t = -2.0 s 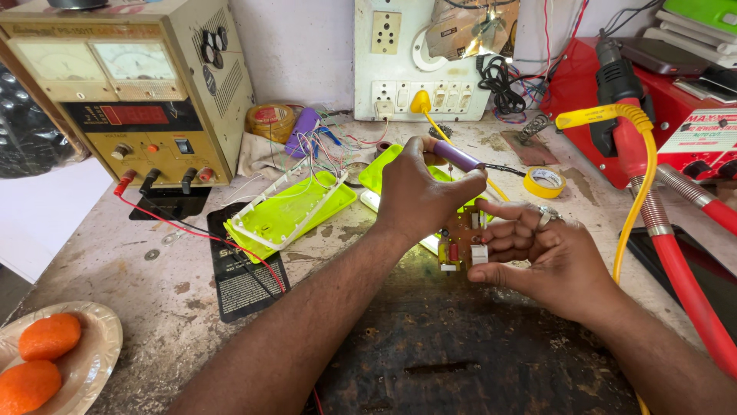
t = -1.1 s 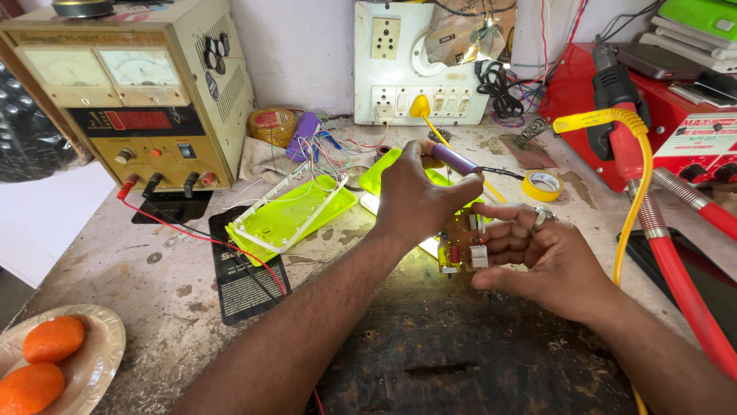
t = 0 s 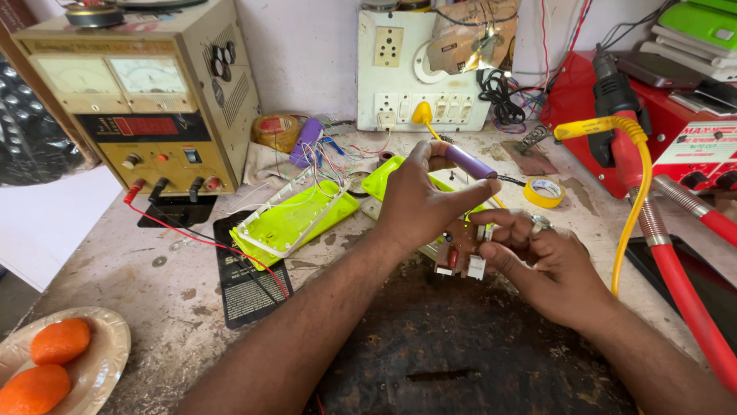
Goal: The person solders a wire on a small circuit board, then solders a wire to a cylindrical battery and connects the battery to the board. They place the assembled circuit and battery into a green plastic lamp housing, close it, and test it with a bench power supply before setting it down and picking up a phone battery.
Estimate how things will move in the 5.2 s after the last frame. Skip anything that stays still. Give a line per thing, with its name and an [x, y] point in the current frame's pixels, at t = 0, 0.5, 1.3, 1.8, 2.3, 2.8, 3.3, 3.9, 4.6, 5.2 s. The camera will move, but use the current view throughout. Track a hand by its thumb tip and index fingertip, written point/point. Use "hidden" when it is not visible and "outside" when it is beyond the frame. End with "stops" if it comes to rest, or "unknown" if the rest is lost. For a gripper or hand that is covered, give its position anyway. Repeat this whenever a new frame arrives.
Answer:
purple cylindrical battery: [470, 163] [445, 172] [360, 246] [339, 259] [338, 249] stops
small brown circuit board: [464, 249] [471, 252] [465, 274] [465, 274] [466, 273] [416, 259] [438, 233] [426, 223] [420, 227] hidden
left hand: [490, 192]/[456, 162] [452, 213]/[449, 151] [371, 283]/[384, 224] [349, 299]/[365, 219] [471, 305]/[457, 253] [408, 249]/[428, 240] [428, 206]/[437, 192] [420, 198]/[435, 185] [415, 199]/[410, 195] [461, 224]/[463, 216]
right hand: [487, 252]/[477, 245] [491, 263]/[488, 234] [536, 227]/[529, 224] [527, 232]/[525, 249] [549, 234]/[521, 211] [492, 232]/[488, 214] [485, 202]/[469, 154] [482, 221]/[472, 209] [499, 246]/[495, 252] [487, 223]/[492, 222]

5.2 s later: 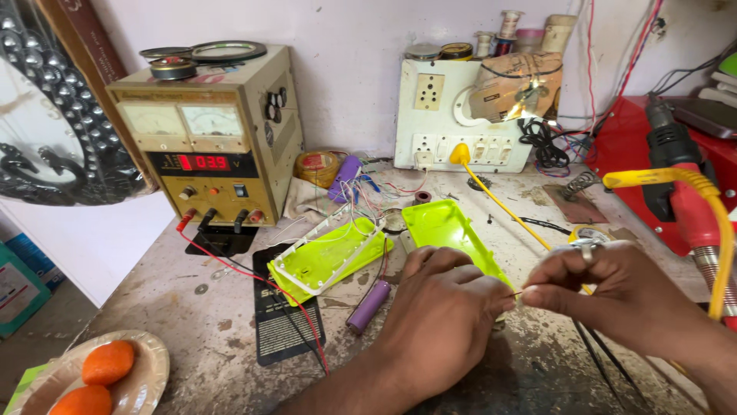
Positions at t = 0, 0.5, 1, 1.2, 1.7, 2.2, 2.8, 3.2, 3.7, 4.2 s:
left hand: [501, 309]/[504, 297] [500, 312]/[488, 288] [475, 296]/[474, 291] [477, 297]/[472, 296] [462, 279]/[465, 269] [482, 296]/[480, 285] [490, 315]/[484, 308] [477, 310]/[476, 305] [470, 295]/[468, 297] [486, 313]/[483, 309]
right hand: [531, 299]/[536, 297] [520, 296]/[523, 289] [512, 288]/[513, 275] [505, 297]/[517, 297] [513, 281]/[515, 268] [526, 284]/[520, 286] [516, 298]/[519, 291] [516, 300]/[525, 297] [520, 293]/[527, 290] [514, 287]/[524, 279]

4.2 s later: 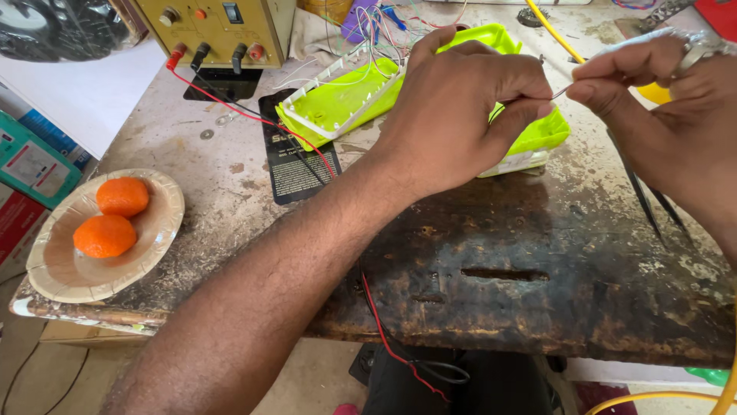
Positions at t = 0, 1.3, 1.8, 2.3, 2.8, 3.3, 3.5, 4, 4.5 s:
small brown circuit board: hidden hidden hidden [457, 124] [457, 124] [481, 101] [483, 97] [527, 87] [523, 100]
left hand: [539, 107]/[536, 103] [525, 54]/[527, 49] [506, 59]/[502, 58] [482, 44]/[489, 41] [477, 92]/[453, 21] [467, 154]/[493, 48] [467, 144]/[517, 56] [489, 102]/[514, 70] [501, 91]/[502, 70]
right hand: [575, 87]/[589, 78] [583, 83]/[585, 77] [586, 66]/[577, 72] [552, 104]/[551, 89] [552, 103]/[550, 78] [535, 136]/[543, 107] [537, 140]/[522, 129] [537, 175]/[517, 171] [537, 142]/[537, 122]

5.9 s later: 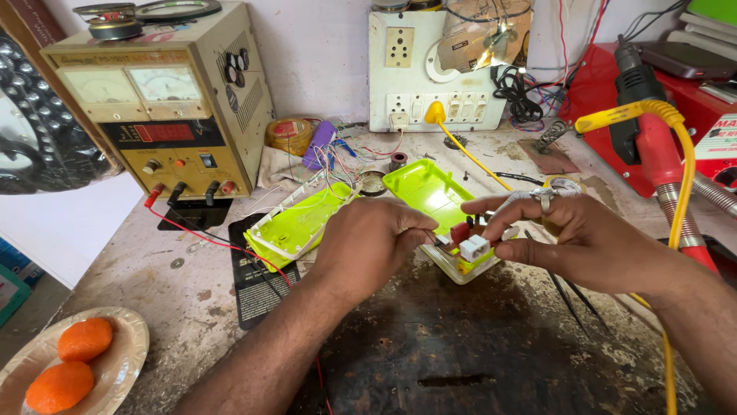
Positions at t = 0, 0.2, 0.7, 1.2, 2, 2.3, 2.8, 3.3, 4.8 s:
small brown circuit board: [466, 240] [477, 237] [506, 231] [486, 223] [476, 227] [468, 226] [476, 221] [478, 218] [487, 211]
left hand: [428, 238]/[431, 226] [433, 228]/[441, 217] [454, 231]/[458, 223] [445, 208]/[450, 208] [432, 204]/[439, 198] [427, 216]/[435, 211] [436, 217]/[438, 210] [446, 243]/[442, 227] [456, 251]/[448, 224]
right hand: [498, 253]/[487, 247] [509, 252]/[496, 247] [532, 253]/[528, 251] [514, 240]/[500, 233] [500, 227]/[485, 225] [488, 223]/[470, 221] [488, 249]/[492, 227] [491, 245]/[487, 224] [502, 228]/[496, 211]

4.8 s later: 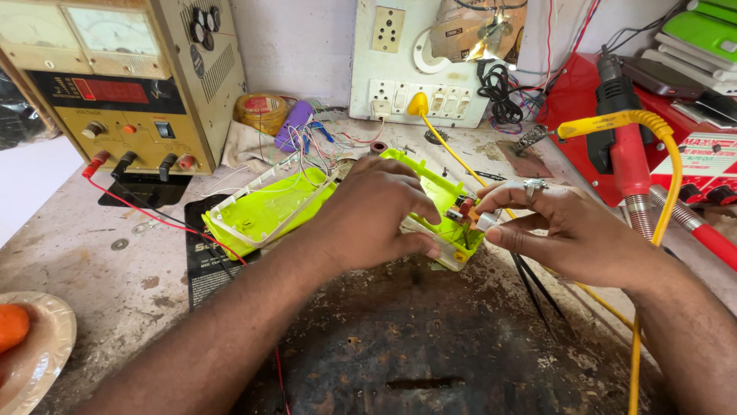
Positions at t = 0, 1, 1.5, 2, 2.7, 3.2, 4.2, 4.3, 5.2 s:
small brown circuit board: [472, 213] [473, 214] [460, 217] [467, 218] [421, 242] [421, 245] [425, 262] [424, 262] [393, 269]
green plastic lamp housing shell: [435, 205] [435, 205] [435, 205] [435, 205] [415, 216] [415, 217] [458, 260] [459, 258] [447, 267]
white LED lamp panel: [443, 251] [443, 251] [443, 251] [443, 251] [413, 277] [413, 276] [440, 302] [440, 301] [436, 309]
left hand: [436, 255]/[429, 224] [427, 212]/[427, 207] [419, 206]/[425, 200] [416, 186]/[395, 171] [429, 216]/[369, 163] [432, 229]/[395, 170] [442, 243]/[445, 207] [440, 245]/[422, 201] [427, 249]/[432, 238]
right hand: [487, 233]/[480, 214] [489, 235]/[482, 220] [465, 242]/[457, 202] [485, 225]/[468, 185] [477, 237]/[461, 232] [458, 239]/[462, 232] [492, 291]/[478, 221] [470, 301]/[453, 201] [482, 255]/[469, 225]

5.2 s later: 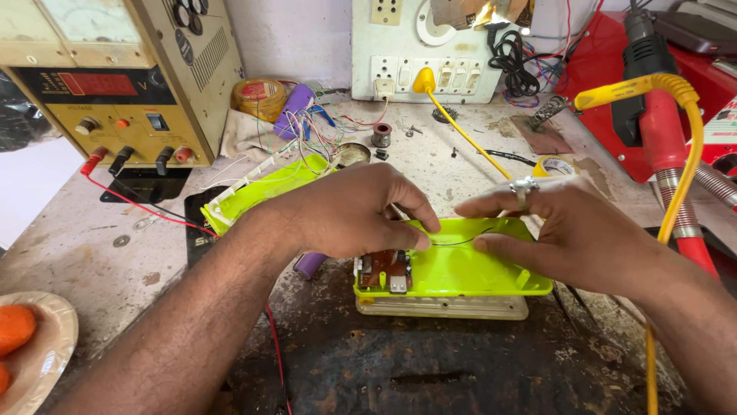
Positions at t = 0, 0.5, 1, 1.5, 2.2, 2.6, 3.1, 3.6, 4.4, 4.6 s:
small brown circuit board: [385, 271] [381, 274] [379, 276] [381, 267] [376, 264] [363, 265] [380, 233] [393, 202] [433, 194] [441, 199]
green plastic lamp housing shell: [454, 259] [451, 262] [448, 259] [449, 259] [445, 261] [438, 262] [449, 232] [466, 198] [472, 120] [471, 118]
white LED lamp panel: [442, 308] [442, 308] [442, 308] [442, 308] [442, 308] [442, 308] [437, 281] [429, 220] [418, 120] [410, 118]
left hand: [421, 248]/[428, 234] [421, 259]/[424, 221] [423, 253]/[422, 236] [416, 233]/[421, 225] [388, 266]/[378, 244] [373, 273]/[374, 261] [381, 247]/[384, 206] [395, 202]/[409, 164] [424, 178]/[416, 152] [439, 204]/[423, 159]
right hand: [486, 251]/[472, 217] [479, 233]/[466, 213] [500, 226]/[472, 209] [473, 255]/[458, 225] [485, 244]/[459, 249] [477, 223]/[453, 193] [480, 304]/[450, 210] [513, 246]/[501, 159] [475, 194]/[487, 113] [470, 207]/[464, 158]

